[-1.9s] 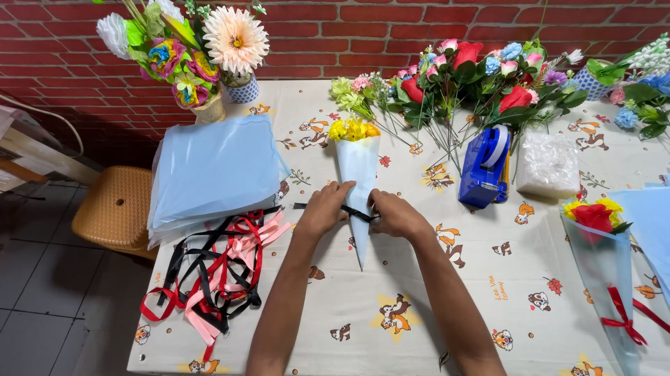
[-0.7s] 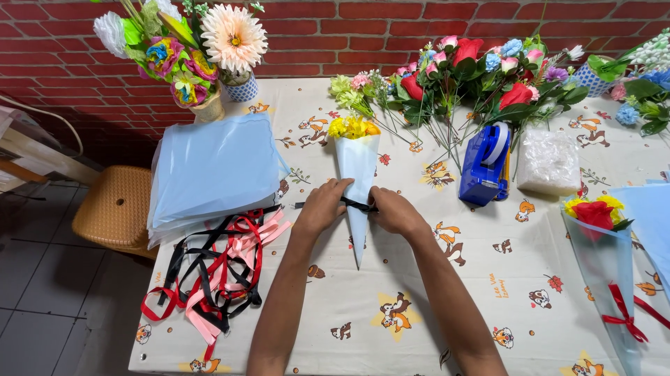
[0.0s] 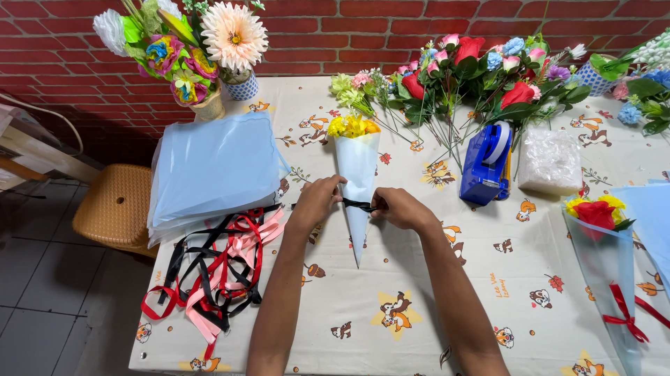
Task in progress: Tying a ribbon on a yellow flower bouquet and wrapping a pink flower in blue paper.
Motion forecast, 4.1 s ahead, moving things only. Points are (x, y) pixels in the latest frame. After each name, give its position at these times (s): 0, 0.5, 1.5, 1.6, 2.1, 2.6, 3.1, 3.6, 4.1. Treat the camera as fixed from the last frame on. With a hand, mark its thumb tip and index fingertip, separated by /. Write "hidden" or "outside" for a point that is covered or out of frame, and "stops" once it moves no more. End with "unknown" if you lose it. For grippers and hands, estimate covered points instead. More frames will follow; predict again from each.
left hand: (340, 200)/(346, 183) (339, 197)/(339, 198) (348, 203)/(344, 202) (349, 202)/(345, 201) (348, 201)/(345, 201) (348, 202)/(346, 201) (346, 204)/(346, 205) (351, 203)/(350, 211) (358, 197)/(352, 200)
right hand: (373, 217)/(376, 209) (377, 216)/(379, 210) (372, 205)/(376, 211) (373, 206)/(377, 210) (374, 205)/(377, 209) (375, 208)/(379, 209) (376, 205)/(380, 209) stops

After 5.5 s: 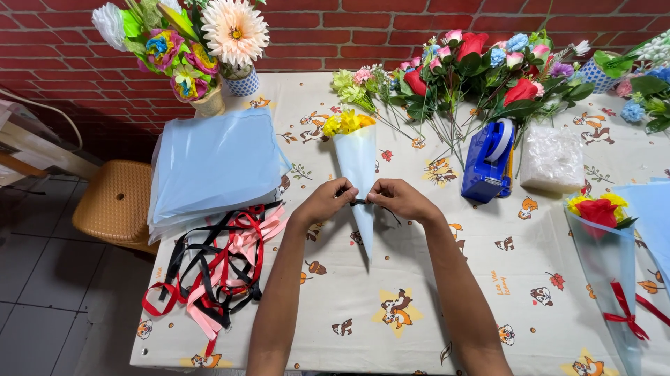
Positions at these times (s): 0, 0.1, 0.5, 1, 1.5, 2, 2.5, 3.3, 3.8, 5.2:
left hand: (356, 189)/(353, 198) (356, 190)/(353, 199) (359, 198)/(359, 199) (357, 205)/(360, 198) (358, 201)/(361, 192) (358, 202)/(354, 190) (356, 202)/(357, 197) (357, 200)/(357, 195) (355, 198)/(356, 194) (354, 195)/(354, 193)
right hand: (369, 197)/(372, 202) (370, 197)/(372, 202) (370, 202)/(369, 201) (369, 204)/(363, 197) (366, 202)/(359, 196) (365, 201)/(360, 194) (365, 205)/(363, 196) (364, 195)/(366, 189) (363, 200)/(361, 196) (365, 204)/(364, 202)

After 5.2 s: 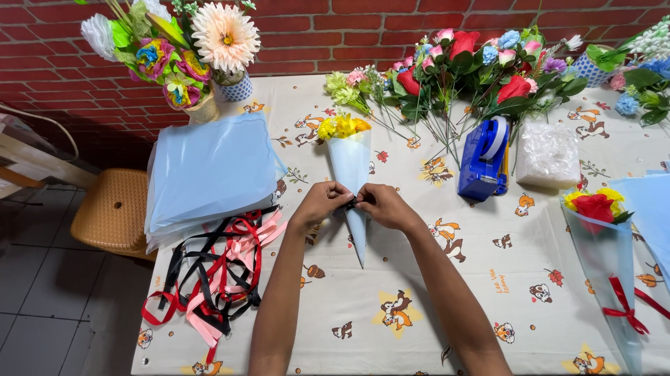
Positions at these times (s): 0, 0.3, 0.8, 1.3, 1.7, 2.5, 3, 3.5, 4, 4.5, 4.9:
yellow flower bouquet in blue paper cone: (351, 170) (349, 170) (350, 170) (350, 171) (351, 171) (351, 166) (351, 166) (353, 192) (342, 174) (354, 172) (335, 164)
black ribbon: (353, 202) (353, 201) (355, 203) (355, 203) (356, 203) (355, 196) (356, 197) (359, 225) (370, 224) (381, 223) (369, 213)
left hand: (350, 198)/(350, 196) (345, 193)/(344, 194) (340, 189)/(341, 194) (338, 192)/(333, 192) (353, 205)/(343, 202) (352, 195)/(349, 196) (351, 196)/(349, 196) (359, 180)/(355, 182) (346, 169)/(333, 154) (367, 192)/(354, 158) (344, 165)/(323, 144)
right hand: (361, 206)/(360, 204) (364, 210)/(365, 208) (371, 217)/(370, 216) (376, 219)/(376, 215) (368, 202)/(372, 202) (361, 201)/(366, 200) (358, 223)/(362, 214) (357, 254)/(356, 240) (378, 244)/(373, 238) (388, 239)/(380, 238) (386, 237)/(389, 234)

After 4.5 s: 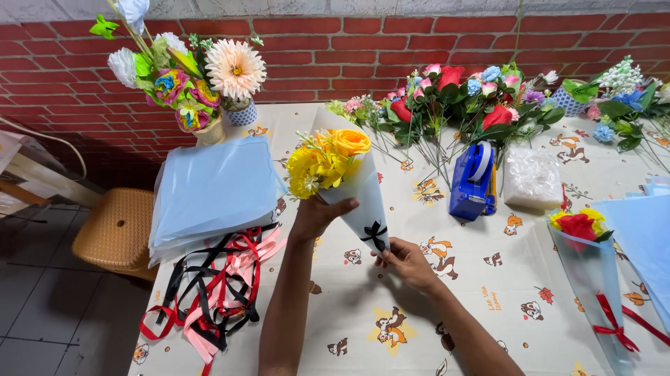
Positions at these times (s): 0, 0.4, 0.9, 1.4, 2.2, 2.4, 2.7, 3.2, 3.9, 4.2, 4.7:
yellow flower bouquet in blue paper cone: (349, 188) (332, 181) (319, 182) (313, 184) (327, 190) (326, 190) (320, 190) (315, 190) (374, 207) (414, 236) (548, 285)
black ribbon: (374, 236) (363, 226) (353, 225) (350, 227) (356, 235) (355, 235) (351, 235) (350, 235) (395, 262) (440, 294) (560, 347)
left hand: (360, 205)/(348, 175) (339, 181)/(321, 162) (322, 175)/(302, 159) (312, 177)/(291, 158) (332, 189)/(309, 164) (331, 187)/(308, 162) (324, 186)/(301, 162) (318, 184)/(293, 160) (386, 211)/(368, 179) (402, 261)/(368, 163) (376, 211)/(371, 195)
right hand: (382, 253)/(374, 252) (380, 251)/(382, 249) (373, 259)/(376, 258) (375, 261)/(376, 246) (371, 264)/(366, 261) (371, 263)/(367, 263) (371, 264)/(367, 264) (373, 268)/(368, 266) (394, 244)/(381, 213) (415, 251)/(416, 235) (548, 295)/(554, 284)

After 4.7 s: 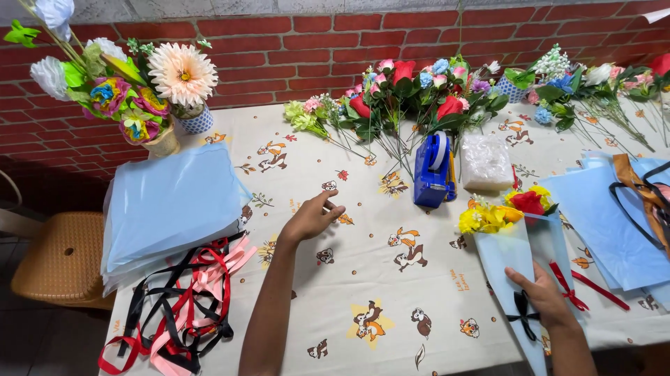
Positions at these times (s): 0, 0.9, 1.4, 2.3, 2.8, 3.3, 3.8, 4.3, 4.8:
yellow flower bouquet in blue paper cone: (508, 261) (506, 251) (505, 246) (512, 251) stops
black ribbon: (523, 316) hidden hidden (537, 298) stops
left hand: (343, 208)/(336, 193) (328, 198)/(334, 193) (328, 199)/(333, 194) (338, 204)/(331, 215) (338, 205)/(329, 218) (338, 205)/(329, 219) (332, 201)/(328, 215) (332, 198)/(329, 207) (318, 194)/(321, 196)
right hand: (509, 270)/(513, 259) (488, 263)/(518, 240) (487, 258)/(524, 239) (344, 204)/(349, 212) (340, 196)/(348, 209) (345, 195)/(352, 208) (344, 197)/(352, 209) (342, 197)/(347, 207) (342, 200)/(345, 199)

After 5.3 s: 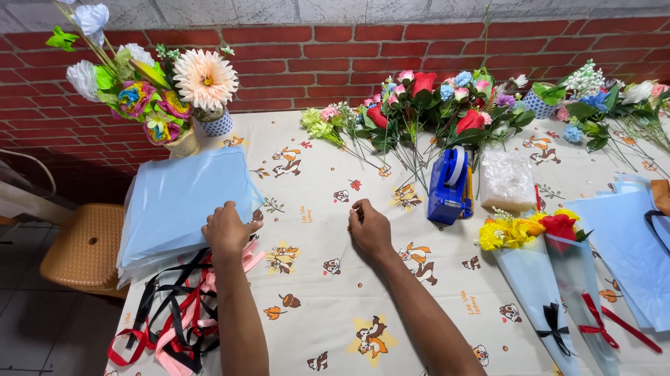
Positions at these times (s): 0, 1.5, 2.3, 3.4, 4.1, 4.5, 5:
light blue wrapping paper sheet: (188, 205) (332, 188) (335, 188) (329, 207) (332, 213) stops
left hand: (258, 225)/(233, 207) (264, 197)/(257, 189) (348, 230)/(347, 210) (358, 275)/(342, 232) (319, 232)/(292, 209) (327, 224)/(312, 199) (339, 219)/(326, 200)
right hand: (353, 212)/(355, 210) (382, 200)/(401, 191) (346, 220)/(336, 216) (325, 237)/(323, 218) (341, 225)/(352, 201) (341, 225)/(352, 199) (346, 222)/(353, 199)

